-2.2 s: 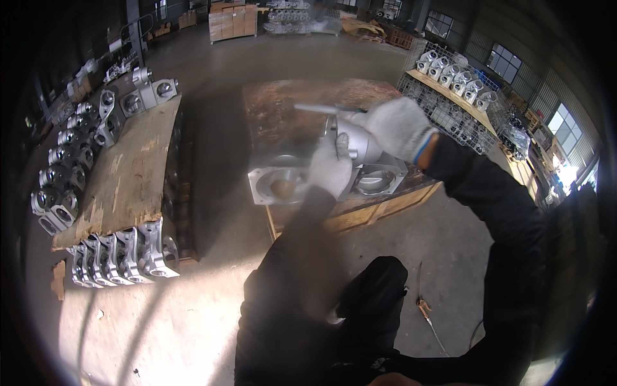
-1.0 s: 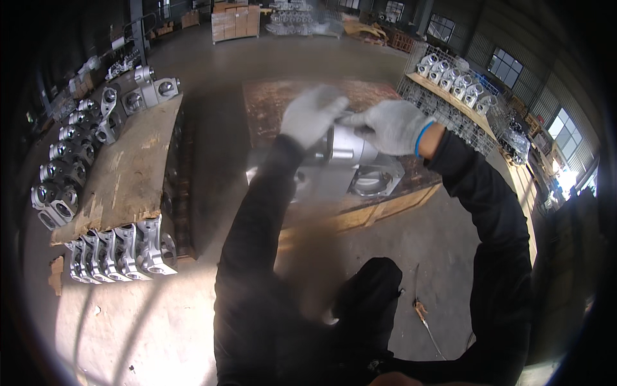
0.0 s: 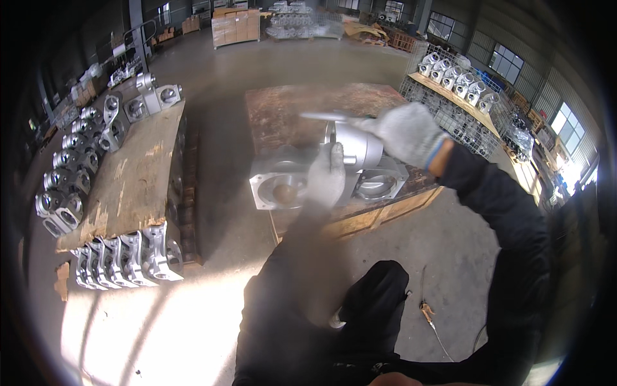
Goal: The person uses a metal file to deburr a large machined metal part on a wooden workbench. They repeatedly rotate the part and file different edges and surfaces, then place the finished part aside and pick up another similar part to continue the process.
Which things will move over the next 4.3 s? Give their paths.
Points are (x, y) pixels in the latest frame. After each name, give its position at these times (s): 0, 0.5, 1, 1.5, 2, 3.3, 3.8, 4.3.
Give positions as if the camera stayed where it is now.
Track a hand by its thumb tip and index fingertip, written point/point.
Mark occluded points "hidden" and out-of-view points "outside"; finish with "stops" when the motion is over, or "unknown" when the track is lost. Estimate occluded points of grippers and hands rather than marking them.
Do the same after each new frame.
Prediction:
metal hand file: (335, 118) (326, 121) (333, 128) (328, 117) (332, 113) (341, 127) (349, 142) (343, 123)
left hand: (340, 147)/(334, 143) (344, 149)/(341, 146) (346, 151)/(341, 146) (344, 154)/(340, 150) (343, 146)/(338, 145) (342, 113)/(341, 109) (339, 120)/(335, 116) (270, 171)/(250, 145)
right hand: (372, 125)/(349, 116) (363, 129)/(345, 120) (361, 135)/(346, 127) (363, 137)/(354, 121) (365, 118)/(351, 109) (372, 137)/(354, 127) (395, 164)/(372, 145) (378, 123)/(364, 116)

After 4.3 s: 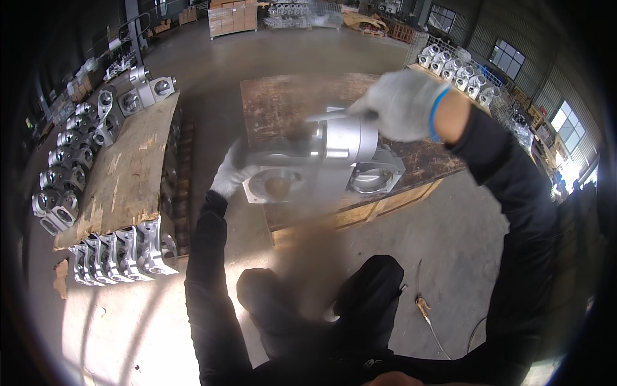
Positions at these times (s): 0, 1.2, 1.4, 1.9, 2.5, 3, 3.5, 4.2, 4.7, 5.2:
metal hand file: (335, 115) (354, 152) (352, 160) (373, 174) (378, 176) (343, 164) (368, 179) (364, 184) (318, 165) (318, 185)
left hand: (261, 164)/(241, 137) (291, 191)/(262, 169) (295, 195)/(267, 173) (293, 195)/(266, 178) (276, 201)/(262, 179) (284, 202)/(263, 181) (281, 202)/(263, 179) (281, 205)/(264, 180) (278, 202)/(264, 178) (274, 200)/(256, 177)
right hand: (373, 116)/(358, 108) (399, 166)/(374, 152) (397, 175)/(376, 159) (409, 187)/(389, 177) (402, 189)/(381, 174) (383, 191)/(366, 175) (388, 196)/(372, 180) (377, 198)/(361, 184) (341, 203)/(339, 189) (327, 211)/(327, 195)

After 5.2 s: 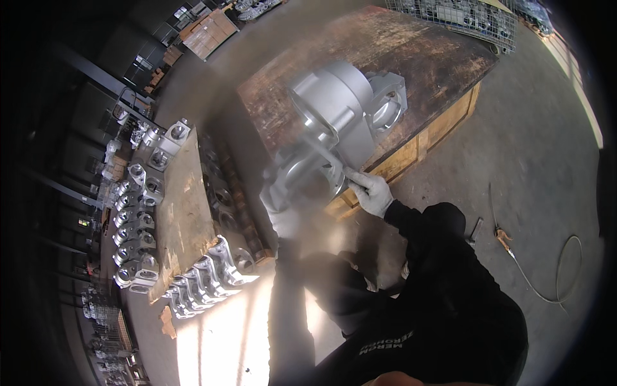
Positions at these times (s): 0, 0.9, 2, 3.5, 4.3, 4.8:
metal hand file: (330, 157) (358, 135) (335, 139) (286, 166) (289, 185) (291, 203)
left hand: (293, 190)/(269, 178) (300, 192)/(274, 177) (304, 186)/(281, 171) (307, 185)/(270, 173) (311, 198)/(278, 182) (308, 194)/(289, 184)
right hand: (350, 178)/(342, 163) (404, 158)/(382, 145) (358, 173)/(354, 155) (324, 198)/(309, 178) (322, 205)/(309, 189) (316, 221)/(300, 206)

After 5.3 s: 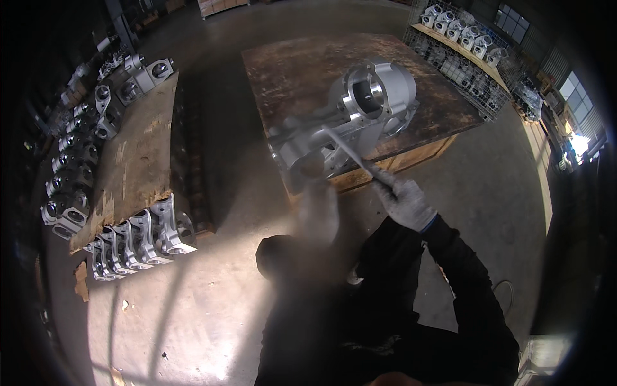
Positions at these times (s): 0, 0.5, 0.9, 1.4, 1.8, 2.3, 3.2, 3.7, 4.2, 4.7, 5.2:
metal hand file: (355, 156) (388, 139) (387, 140) (388, 135) (357, 116) (322, 106) (303, 130) (276, 125) (273, 131) (274, 124) (274, 116)
left hand: (335, 188)/(314, 172) (364, 124)/(368, 137) (365, 124)/(371, 136) (367, 120)/(368, 136) (345, 144)/(352, 150) (295, 193)/(276, 179) (297, 198)/(287, 180) (301, 193)/(280, 171) (298, 194)/(282, 172) (291, 191)/(279, 170) (289, 185)/(275, 167)
right hand: (372, 187)/(369, 169) (398, 152)/(392, 148) (396, 147)/(392, 142) (404, 153)/(392, 134) (368, 120)/(366, 114) (331, 104)/(333, 102) (310, 125)/(309, 124) (281, 128)/(286, 123) (289, 127)/(284, 127) (284, 117)/(283, 116) (286, 109)/(290, 108)

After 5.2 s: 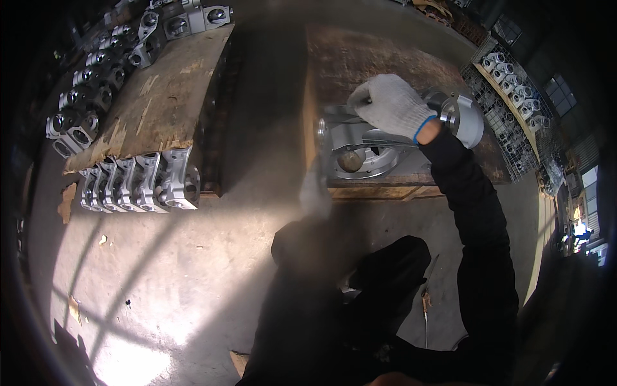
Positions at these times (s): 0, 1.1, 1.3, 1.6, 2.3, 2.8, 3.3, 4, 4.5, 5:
metal hand file: (342, 106) (335, 111) (328, 117) (333, 117) (333, 129) (334, 145) (325, 152) (355, 211) (354, 210) (361, 214)
left hand: (322, 178)/(315, 156) (335, 171)/(317, 152) (336, 171)/(316, 151) (337, 170)/(316, 151) (336, 171)/(316, 151) (334, 170)/(319, 156) (330, 173)/(315, 161) (349, 192)/(354, 195) (346, 192)/(344, 188) (350, 187)/(344, 184)
right hand: (359, 105)/(361, 105) (359, 113)/(352, 106) (358, 116)/(352, 108) (364, 113)/(355, 111) (363, 136)/(361, 137) (368, 150)/(366, 149) (364, 167)/(358, 169) (371, 235)/(361, 224) (370, 228)/(357, 221) (370, 230)/(366, 216)

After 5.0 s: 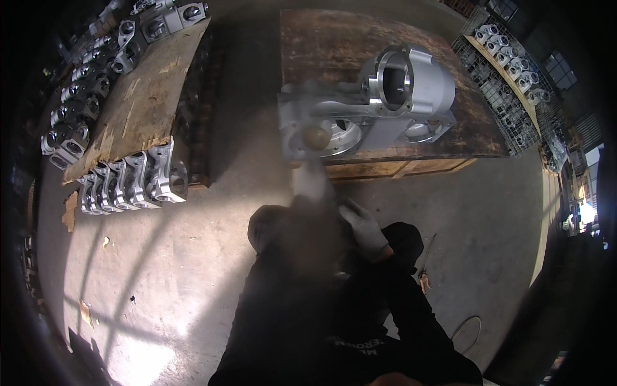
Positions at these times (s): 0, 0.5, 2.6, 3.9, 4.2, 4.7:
metal hand file: (333, 193) (350, 188) (336, 151) hidden (348, 175) (348, 218)
large machined metal part: (366, 111) (366, 111) (366, 111) (366, 111) (366, 111) (388, 113)
left hand: (325, 166)/(319, 164) (334, 159)/(336, 167) (313, 137)/(325, 152) (328, 141)/(339, 152) (313, 144)/(320, 157) (441, 63)/(428, 34)
right hand: (342, 210)/(340, 196) (351, 216)/(352, 195) (362, 164)/(365, 160) (362, 175)/(361, 171) (356, 186)/(354, 173) (341, 230)/(347, 218)

